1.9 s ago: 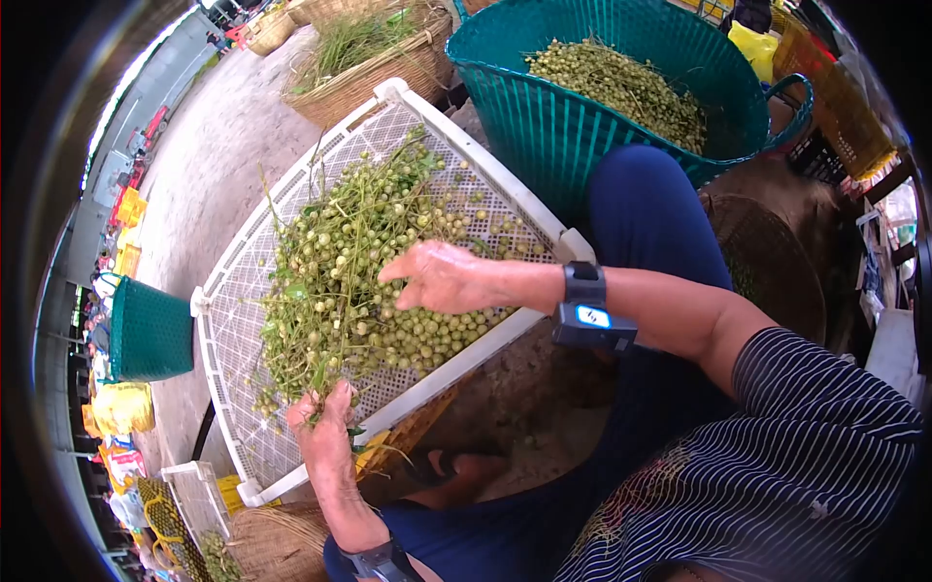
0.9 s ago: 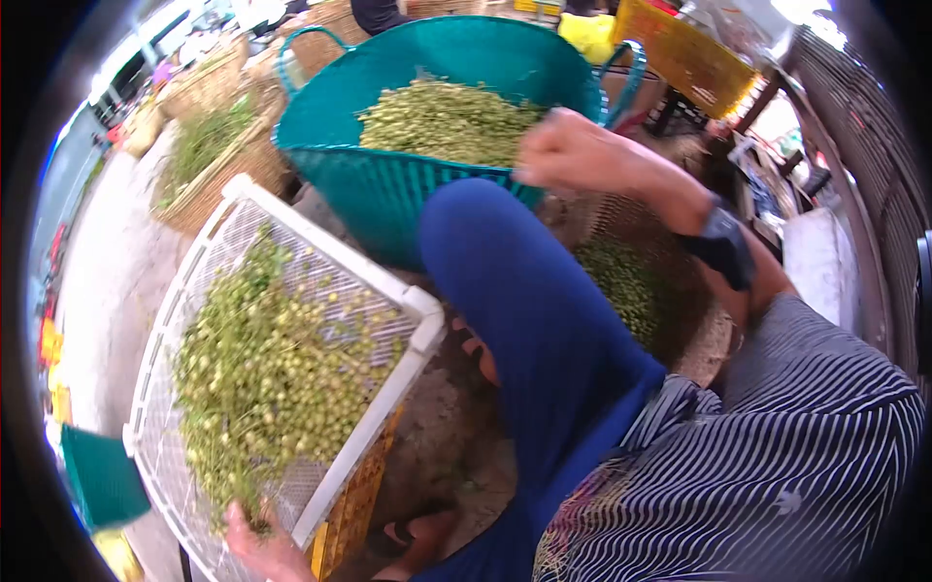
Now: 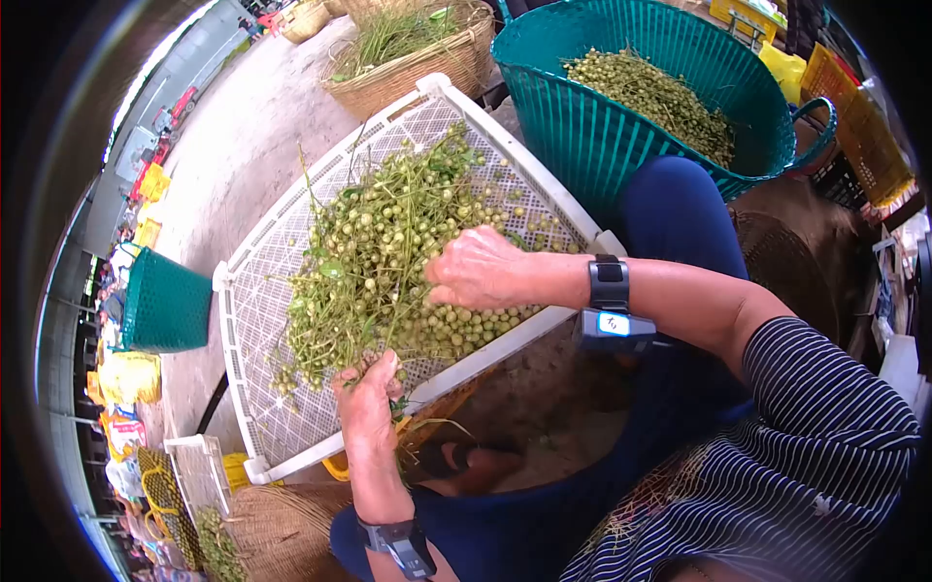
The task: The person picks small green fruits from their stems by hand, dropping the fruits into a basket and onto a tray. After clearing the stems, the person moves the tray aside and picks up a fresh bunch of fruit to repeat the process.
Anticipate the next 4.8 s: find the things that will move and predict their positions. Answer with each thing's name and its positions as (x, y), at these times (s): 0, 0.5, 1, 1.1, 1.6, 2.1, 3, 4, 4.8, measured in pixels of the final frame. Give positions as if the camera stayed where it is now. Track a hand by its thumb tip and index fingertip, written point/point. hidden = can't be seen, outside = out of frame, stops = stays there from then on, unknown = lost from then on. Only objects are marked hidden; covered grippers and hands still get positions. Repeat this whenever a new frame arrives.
bunch of leafy green fruit stems: (373, 371) (376, 382) (374, 379) (375, 380) (375, 385) (377, 382) (384, 382) (396, 379) (388, 384)
left hand: (390, 354)/(361, 361) (386, 355)/(378, 365) (373, 349)/(368, 360) (377, 349)/(370, 360) (375, 353)/(366, 363) (377, 348)/(370, 363) (384, 349)/(377, 366) (399, 347)/(398, 362) (387, 349)/(387, 363)
right hand: (440, 299)/(462, 281) (491, 265)/(476, 254) (440, 284)/(437, 280) (442, 286)/(447, 278) (437, 265)/(473, 270) (438, 287)/(423, 260) (430, 310)/(432, 312) (439, 312)/(449, 300) (458, 284)/(475, 270)

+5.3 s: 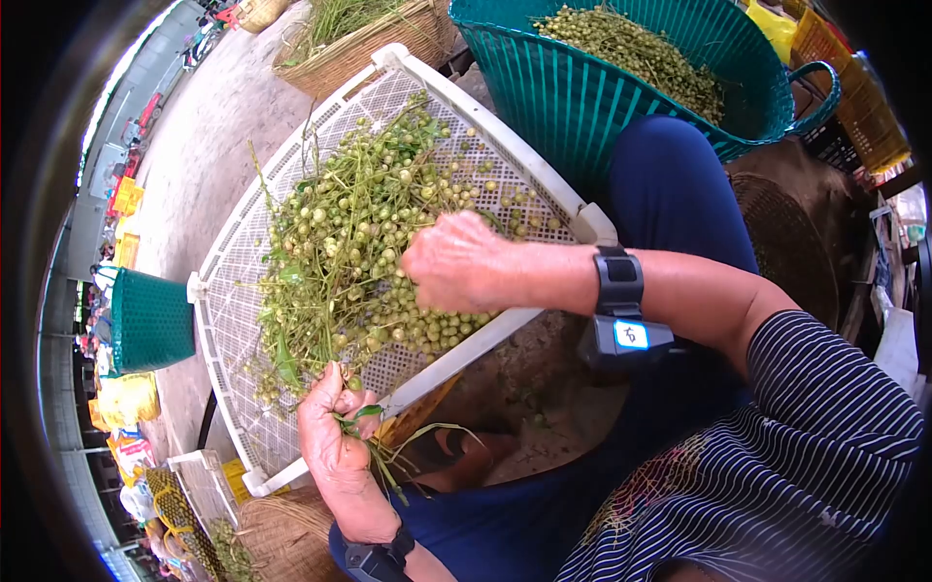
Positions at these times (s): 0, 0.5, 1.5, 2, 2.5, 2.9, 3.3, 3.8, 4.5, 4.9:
bunch of leafy green fruit stems: (344, 400) (348, 398) (346, 399) (345, 396) (294, 422) (304, 408) (313, 417) (355, 419) (324, 401) (344, 392)
left hand: (327, 360)/(333, 382) (331, 352)/(345, 373) (325, 356)/(338, 372) (364, 379)/(349, 379) (295, 409)/(289, 400) (309, 388)/(303, 393) (298, 386)/(301, 389) (337, 366)/(339, 376) (306, 357)/(312, 366) (328, 350)/(330, 359)
right hand: (434, 292)/(448, 266) (413, 294)/(422, 289) (406, 301)/(409, 302) (435, 332)/(442, 336) (493, 392)/(493, 389) (496, 393)/(498, 390) (505, 418)/(513, 407) (643, 366)/(656, 324) (405, 299)/(406, 284) (352, 329)/(370, 325)

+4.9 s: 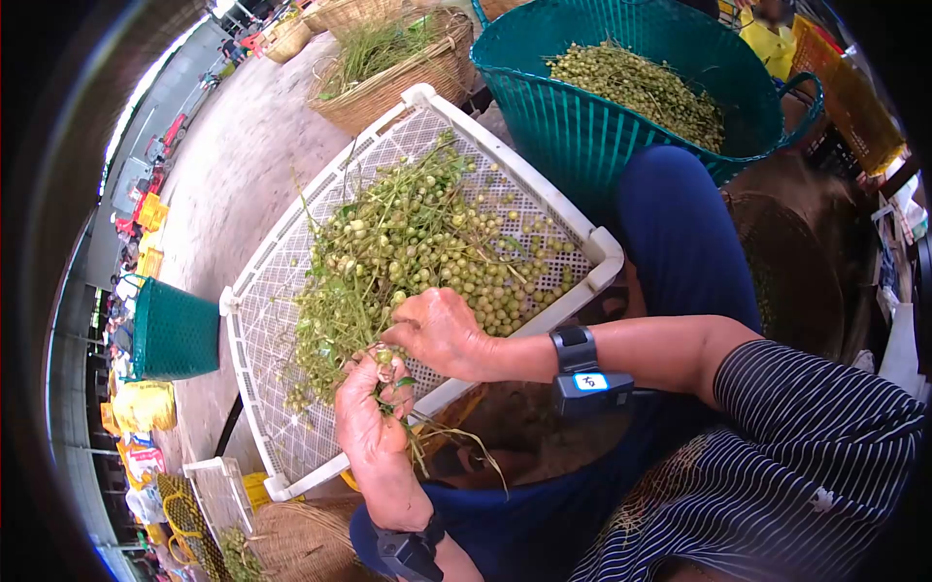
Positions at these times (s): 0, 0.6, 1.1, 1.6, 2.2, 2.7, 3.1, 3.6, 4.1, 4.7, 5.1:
bunch of leafy green fruit stems: (384, 384) (385, 378) (384, 377) (382, 375) (382, 374) (374, 381) (365, 386) (366, 397) (390, 387) (335, 397) (343, 402)
left hand: (373, 346)/(373, 355) (376, 343)/(376, 353) (381, 343)/(382, 353) (374, 339)/(376, 336) (376, 329)/(377, 340) (366, 340)/(370, 346) (359, 351)/(364, 374) (381, 374)/(365, 385) (410, 383)/(404, 386) (356, 391)/(339, 394) (369, 397)/(340, 396)
right hand: (393, 332)/(409, 330) (398, 355)/(400, 347) (425, 353)/(414, 320) (419, 333)/(434, 320) (428, 355)/(451, 342) (428, 316)/(439, 286) (408, 287)/(419, 283) (441, 294)/(458, 280) (408, 308)/(430, 311) (494, 258)/(501, 254) (371, 319)/(380, 284)

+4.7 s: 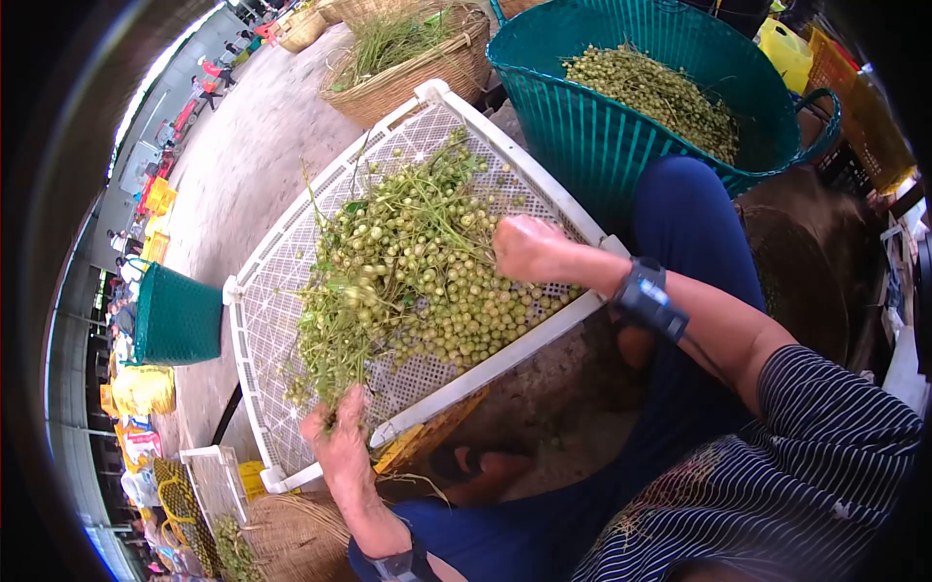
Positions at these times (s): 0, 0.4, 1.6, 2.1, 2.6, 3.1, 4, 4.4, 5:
bunch of leafy green fruit stems: (335, 396) (343, 401) (351, 412) (378, 414) (412, 400) (414, 381) (411, 382) (400, 388) (382, 398)
left hand: (357, 391)/(339, 393) (369, 397)/(340, 395) (365, 394)/(347, 403) (391, 383)/(376, 390) (414, 369)/(424, 393) (395, 342)/(410, 335) (388, 338)/(403, 349) (375, 340)/(385, 355) (349, 348)/(365, 359)
right hand: (502, 261)/(510, 257) (374, 322)/(385, 287) (453, 275)/(463, 240) (425, 274)/(440, 268) (423, 332)/(450, 328) (444, 371)/(452, 368) (402, 313)/(418, 321) (403, 310)/(415, 317) (433, 317)/(451, 311)

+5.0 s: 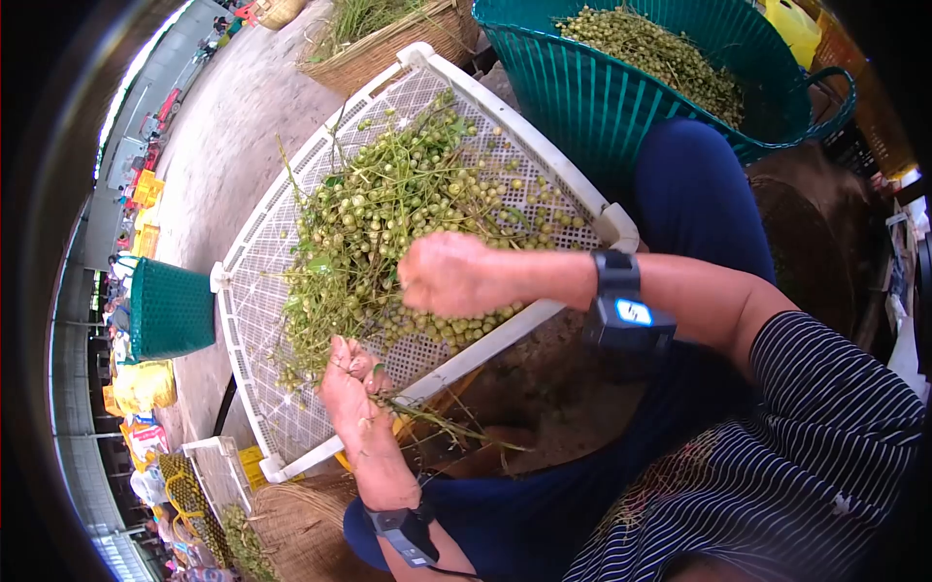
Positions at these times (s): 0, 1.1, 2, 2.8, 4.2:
bunch of leafy green fruit stems: (371, 386) (414, 292) (405, 315) (400, 362) (399, 367)
left hand: (333, 334)/(351, 346) (406, 238)/(414, 243) (402, 274)/(373, 283) (390, 317)/(385, 321) (391, 324)/(383, 328)
right hand: (421, 297)/(440, 290) (539, 151)/(545, 152) (443, 310)/(449, 309) (427, 266)/(440, 263) (431, 237)/(435, 243)

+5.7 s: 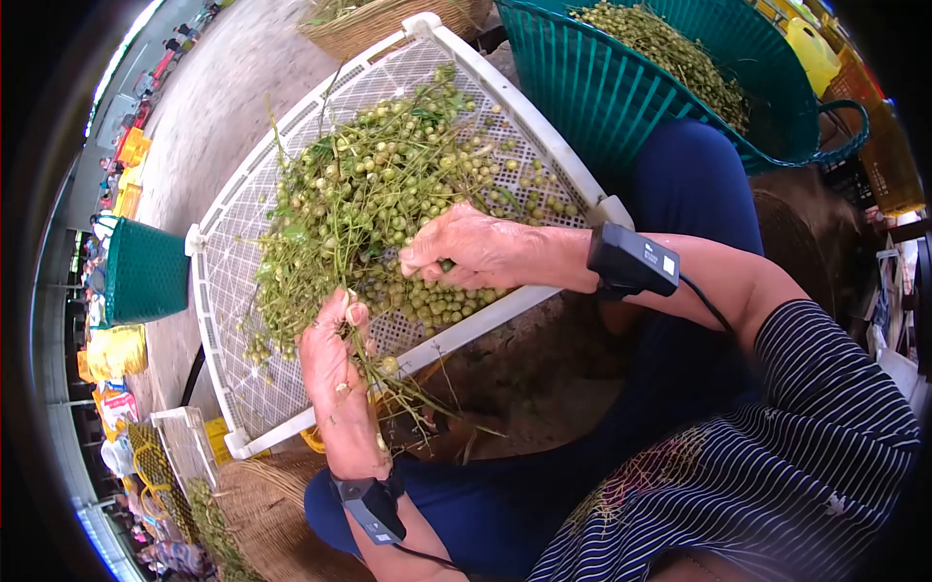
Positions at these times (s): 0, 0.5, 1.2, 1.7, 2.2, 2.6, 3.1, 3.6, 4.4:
bunch of leafy green fruit stems: (361, 343) (377, 345) (374, 325) (364, 350) (358, 363) (372, 354) (377, 364) (443, 341) (796, 207)
left hand: (341, 289)/(350, 298) (343, 285)/(355, 292) (369, 288)/(355, 277) (363, 298)/(364, 297) (344, 310)/(343, 302) (355, 288)/(360, 292) (365, 291)/(377, 302) (474, 261)/(471, 271) (803, 204)/(794, 209)
right hand: (405, 262)/(421, 274) (400, 357)/(430, 358) (426, 236)/(435, 241) (424, 211)/(450, 220) (397, 225)/(409, 240) (387, 257)/(415, 266) (400, 251)/(406, 257) (519, 249)/(535, 245) (820, 242)/(821, 235)

